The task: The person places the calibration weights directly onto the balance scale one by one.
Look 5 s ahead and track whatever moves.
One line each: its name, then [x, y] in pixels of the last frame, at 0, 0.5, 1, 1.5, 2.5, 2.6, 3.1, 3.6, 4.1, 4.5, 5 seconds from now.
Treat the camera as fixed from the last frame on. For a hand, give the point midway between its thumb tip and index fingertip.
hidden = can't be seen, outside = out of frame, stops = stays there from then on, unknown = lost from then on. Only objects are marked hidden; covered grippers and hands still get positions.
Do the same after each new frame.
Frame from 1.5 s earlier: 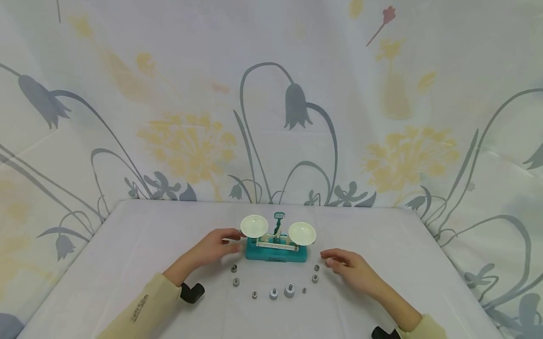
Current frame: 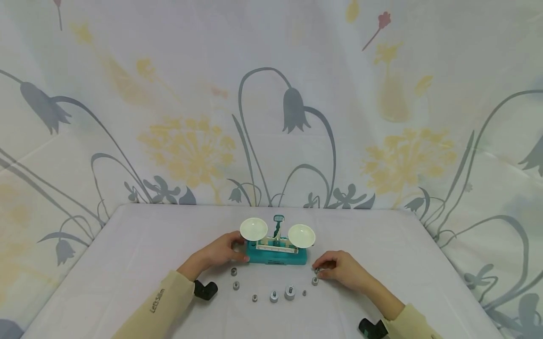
small silver calibration weight: [316, 270] [316, 270] [316, 269] [317, 268] [324, 255] [324, 252] [326, 243] [321, 234] [312, 228] [304, 229] [297, 230]
right hand: [316, 270] [317, 270] [318, 269] [318, 268] [325, 255] [325, 253] [327, 243] [322, 234] [314, 229] [305, 228] [299, 231]

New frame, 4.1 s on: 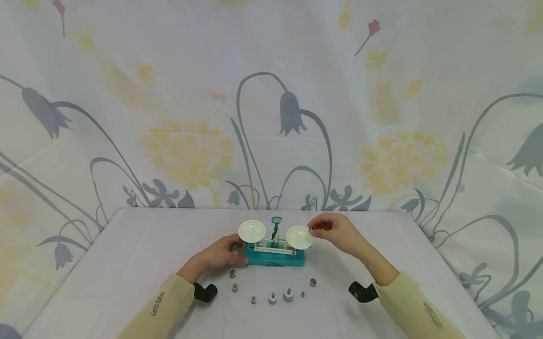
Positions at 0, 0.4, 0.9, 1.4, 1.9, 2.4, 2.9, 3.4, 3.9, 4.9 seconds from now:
small silver calibration weight: [310, 229] [301, 230] [295, 231] [293, 235] stops
right hand: [312, 229] [302, 229] [296, 232] [294, 235] [294, 238] [294, 237] [296, 236] [308, 236] [324, 244] [322, 264]

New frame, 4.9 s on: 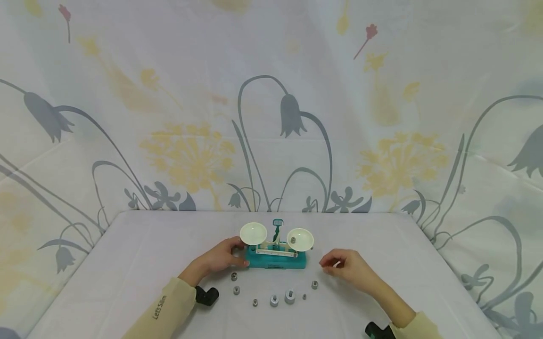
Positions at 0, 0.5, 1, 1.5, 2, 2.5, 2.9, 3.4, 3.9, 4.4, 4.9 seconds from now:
medium silver calibration weight: [314, 284] [314, 284] [314, 285] [314, 284] [314, 284] [314, 284] [314, 283] [314, 282] [314, 280] [317, 276] [319, 269]
right hand: [323, 266] [317, 278] [316, 283] [315, 284] [315, 284] [314, 283] [314, 283] [314, 282] [315, 280] [317, 277] [319, 270]

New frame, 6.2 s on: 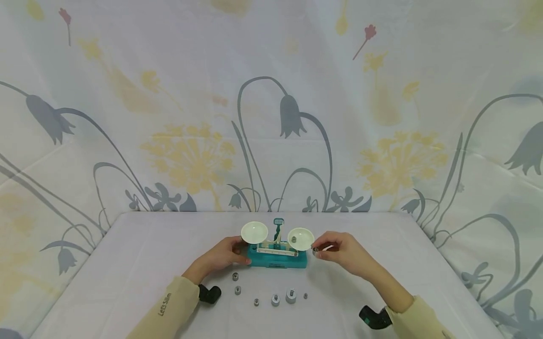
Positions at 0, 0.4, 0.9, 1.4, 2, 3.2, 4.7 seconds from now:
medium silver calibration weight: [316, 250] [310, 241] [305, 237] [300, 238] [298, 241] stops
right hand: [316, 251] [310, 242] [305, 237] [301, 238] [300, 241] [308, 243] [305, 281]

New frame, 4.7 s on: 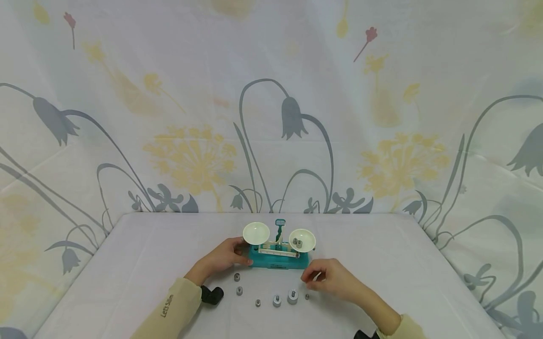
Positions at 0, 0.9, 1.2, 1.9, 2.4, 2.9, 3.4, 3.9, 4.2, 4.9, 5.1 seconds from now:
tiny silver calibration weight: [307, 297] [306, 297] [306, 297] [306, 296] [307, 294] [309, 288] [312, 279] [316, 272] [316, 264] [318, 254] [316, 251]
right hand: [307, 282] [307, 297] [306, 298] [307, 296] [309, 293] [310, 286] [314, 279] [316, 271] [318, 264] [318, 254] [318, 250]

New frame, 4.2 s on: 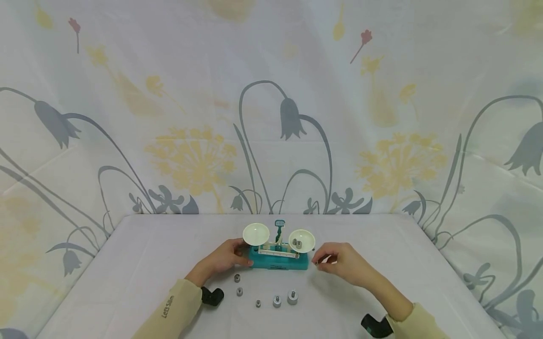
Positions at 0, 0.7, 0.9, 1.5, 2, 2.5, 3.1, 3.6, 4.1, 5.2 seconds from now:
tiny silver calibration weight: [316, 264] [317, 254] [316, 251] [313, 241] [306, 234] [299, 235] [297, 238] stops
right hand: [317, 264] [317, 254] [317, 250] [313, 241] [307, 233] [301, 235] [299, 240] [299, 240] [300, 239] [313, 241]

